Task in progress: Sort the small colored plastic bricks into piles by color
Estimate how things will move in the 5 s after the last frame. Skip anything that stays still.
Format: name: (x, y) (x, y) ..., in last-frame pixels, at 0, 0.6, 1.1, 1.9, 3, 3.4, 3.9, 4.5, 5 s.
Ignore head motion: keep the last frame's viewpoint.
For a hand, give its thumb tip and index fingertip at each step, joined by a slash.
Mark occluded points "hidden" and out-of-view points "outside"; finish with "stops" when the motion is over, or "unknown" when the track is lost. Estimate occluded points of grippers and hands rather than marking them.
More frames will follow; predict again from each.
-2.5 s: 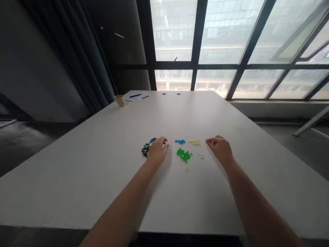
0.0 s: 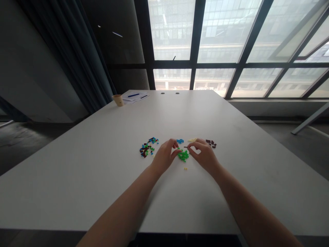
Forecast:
dark brown brick: (186, 147) (217, 144) (215, 144) (215, 144) (215, 144) hidden hidden hidden hidden
small blue brick: hidden hidden hidden (177, 151) (182, 152) (182, 145) hidden hidden hidden
left hand: (180, 149)/(177, 147) (156, 152)/(157, 149) (153, 150)/(157, 149) (179, 150)/(176, 145) (183, 152)/(183, 150) (167, 142)/(170, 140) (156, 148)/(160, 149) (155, 148)/(159, 149) (157, 147)/(161, 146)
right hand: (191, 147)/(189, 148) (219, 145)/(219, 145) (220, 144)/(218, 144) (184, 153)/(180, 150) (185, 153)/(182, 148) (183, 146)/(181, 144) (175, 141)/(173, 141) (195, 137)/(193, 137) (197, 144)/(195, 145)

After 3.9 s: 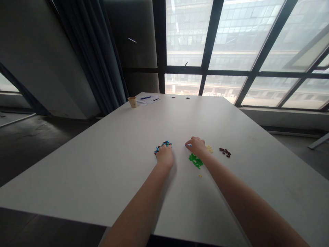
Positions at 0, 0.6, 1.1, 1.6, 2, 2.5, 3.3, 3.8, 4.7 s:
small green brick: hidden hidden hidden (198, 157) (200, 153) (200, 155) (204, 160) (201, 166) hidden
left hand: (170, 151)/(173, 152) (168, 151)/(172, 152) (171, 151)/(174, 149) (200, 158)/(198, 157) (203, 157)/(198, 155) (202, 157)/(201, 158) (190, 153)/(186, 154) (168, 157)/(171, 155) (197, 156)/(192, 151)
right hand: (187, 146)/(185, 146) (210, 144)/(207, 144) (211, 151)/(209, 152) (200, 158)/(198, 155) (202, 156)/(199, 154) (203, 156)/(200, 152) (205, 160)/(204, 160) (202, 164)/(205, 166) (198, 160)/(197, 159)

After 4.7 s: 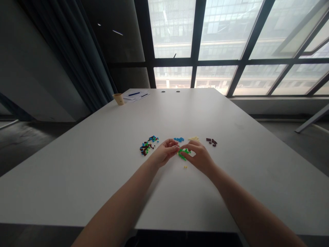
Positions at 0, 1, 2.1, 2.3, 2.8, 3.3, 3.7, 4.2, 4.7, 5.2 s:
pale yellow brick: (179, 145) (184, 149) (181, 147) (189, 145) (204, 141) (200, 141) hidden hidden hidden hidden
pale yellow brick: hidden (178, 175) (178, 175) (178, 175) (178, 175) hidden hidden hidden (181, 145) (182, 147)
left hand: (180, 148)/(176, 144) (182, 151)/(178, 145) (182, 149)/(180, 142) (183, 151)/(182, 143) (180, 157)/(180, 155) (177, 178)/(179, 173) (177, 178)/(179, 174) (176, 172)/(178, 174) (182, 148)/(180, 147) (183, 147)/(184, 149)
right hand: (182, 152)/(180, 151) (182, 151)/(179, 149) (183, 150)/(180, 148) (184, 150)/(180, 152) (204, 140)/(201, 141) (203, 140)/(200, 140) (204, 141)/(201, 141) (206, 140)/(202, 139) (186, 149)/(183, 146) (186, 149)/(182, 148)

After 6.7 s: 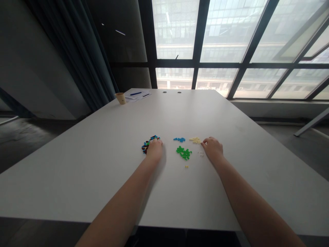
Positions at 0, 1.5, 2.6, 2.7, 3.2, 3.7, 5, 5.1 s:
left hand: (160, 147)/(163, 147) (183, 150)/(178, 144) (184, 149)/(180, 142) (184, 148)/(180, 141) (184, 148)/(182, 141) (184, 148)/(181, 139) (157, 146)/(158, 145) (156, 145)/(157, 146)
right hand: (203, 143)/(203, 144) (185, 151)/(182, 148) (188, 148)/(185, 147) (190, 146)/(186, 145) (187, 149)/(183, 146) (191, 145)/(187, 144) (206, 142)/(202, 141) (206, 142)/(201, 141)

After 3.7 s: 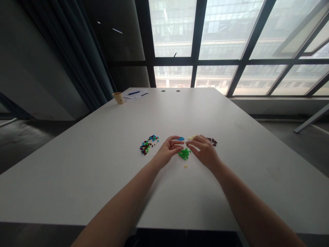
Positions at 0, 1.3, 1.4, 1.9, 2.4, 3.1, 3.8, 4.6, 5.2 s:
pale yellow brick: hidden hidden hidden (178, 144) (184, 145) (182, 144) (182, 145) (202, 141) hidden
left hand: (182, 148)/(179, 139) (156, 146)/(156, 145) (155, 145)/(156, 146) (178, 142)/(177, 142) (181, 143)/(183, 147) (181, 144)/(184, 149) (182, 144)/(184, 149) (157, 141)/(158, 140) (157, 142)/(157, 143)
right hand: (190, 145)/(186, 143) (206, 141)/(201, 140) (205, 141)/(200, 140) (194, 143)/(189, 140) (188, 147)/(183, 143) (185, 148)/(182, 145) (185, 148)/(182, 145) (203, 140)/(202, 141) (206, 137)/(204, 139)

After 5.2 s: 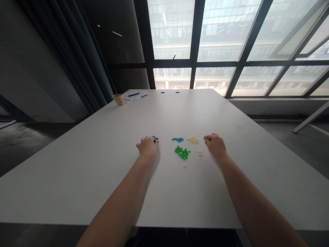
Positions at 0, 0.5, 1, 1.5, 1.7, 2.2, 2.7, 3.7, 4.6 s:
tiny dark brown brick: hidden (182, 147) (182, 148) (190, 142) (213, 139) (216, 153) stops
tiny cream brick: (153, 158) (153, 158) (153, 158) (153, 158) (153, 158) (153, 158) (164, 155) (184, 149) (190, 144)
left hand: (156, 142)/(156, 144) (184, 148)/(183, 150) (183, 149)/(183, 150) (179, 144)/(180, 145) (172, 139)/(172, 141) (159, 134)/(161, 135) (152, 157)/(154, 155) (185, 150)/(183, 149) (182, 150)/(180, 145)
right hand: (205, 137)/(203, 139) (185, 149)/(182, 145) (185, 149)/(182, 148) (192, 143)/(190, 142) (213, 138)/(213, 138) (218, 148)/(218, 149) (219, 137)/(219, 143) (187, 150)/(185, 150) (192, 145)/(190, 145)

